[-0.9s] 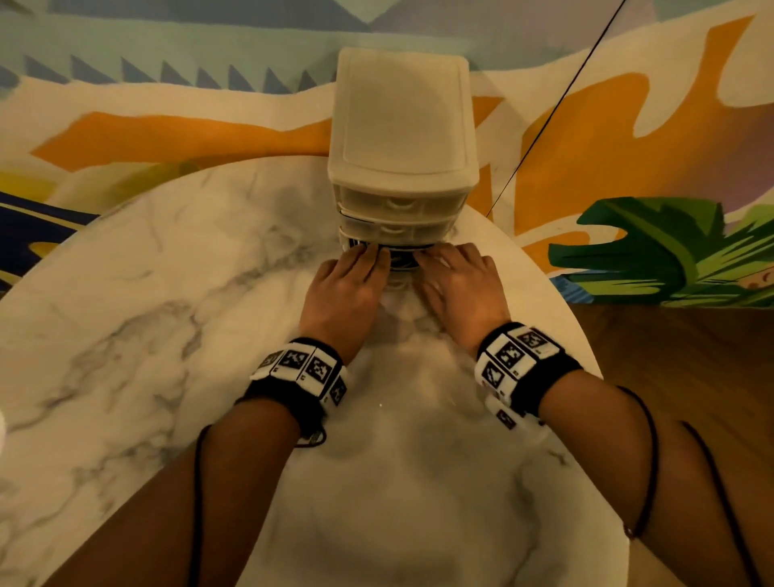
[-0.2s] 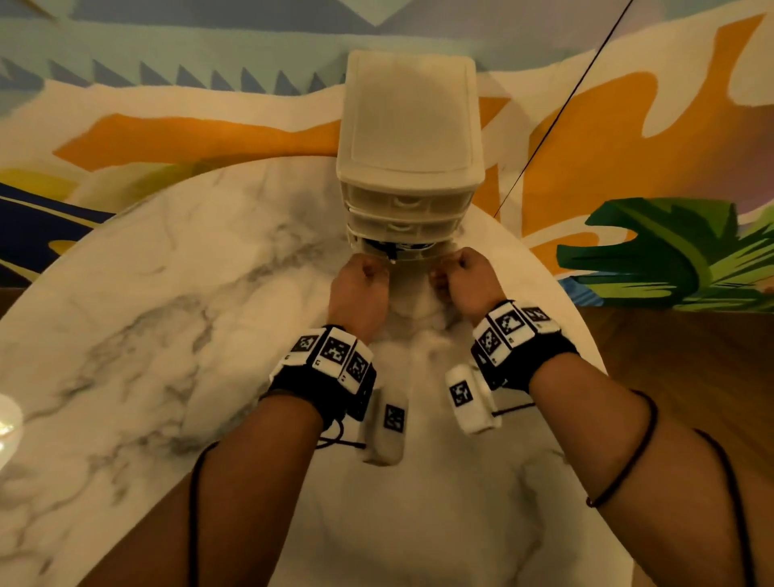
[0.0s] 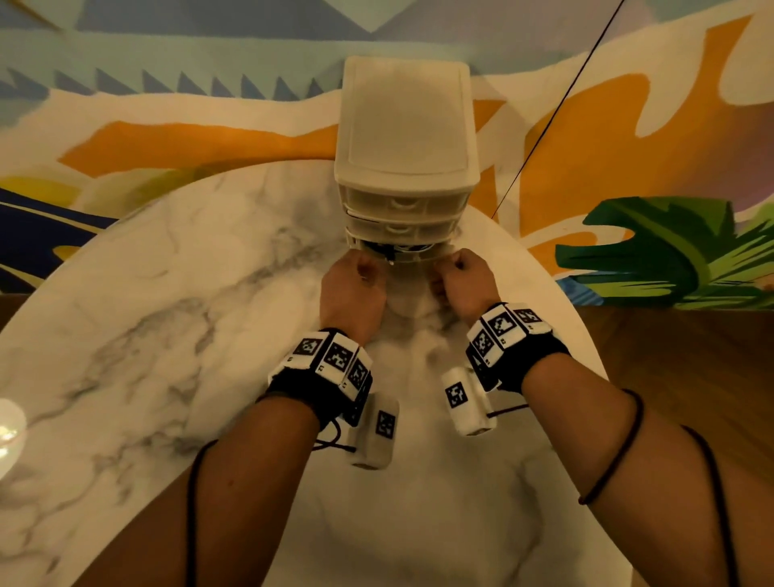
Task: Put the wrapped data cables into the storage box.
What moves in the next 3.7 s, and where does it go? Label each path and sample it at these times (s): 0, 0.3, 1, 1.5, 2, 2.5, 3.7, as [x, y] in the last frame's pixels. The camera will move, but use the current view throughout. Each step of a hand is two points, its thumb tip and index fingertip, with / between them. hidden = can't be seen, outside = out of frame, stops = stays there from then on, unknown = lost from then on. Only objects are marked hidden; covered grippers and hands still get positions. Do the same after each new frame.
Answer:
left hand: [379, 266]/[379, 264] [388, 256]/[377, 254] [373, 253]/[376, 249] [378, 263]/[374, 262] [369, 256]/[343, 242] [363, 250]/[348, 248] [386, 293]/[372, 240]
right hand: [438, 260]/[437, 275] [437, 246]/[438, 269] [417, 239]/[455, 236] [419, 228]/[448, 236] [415, 273]/[435, 288] [414, 261]/[430, 280] [413, 266]/[419, 266]

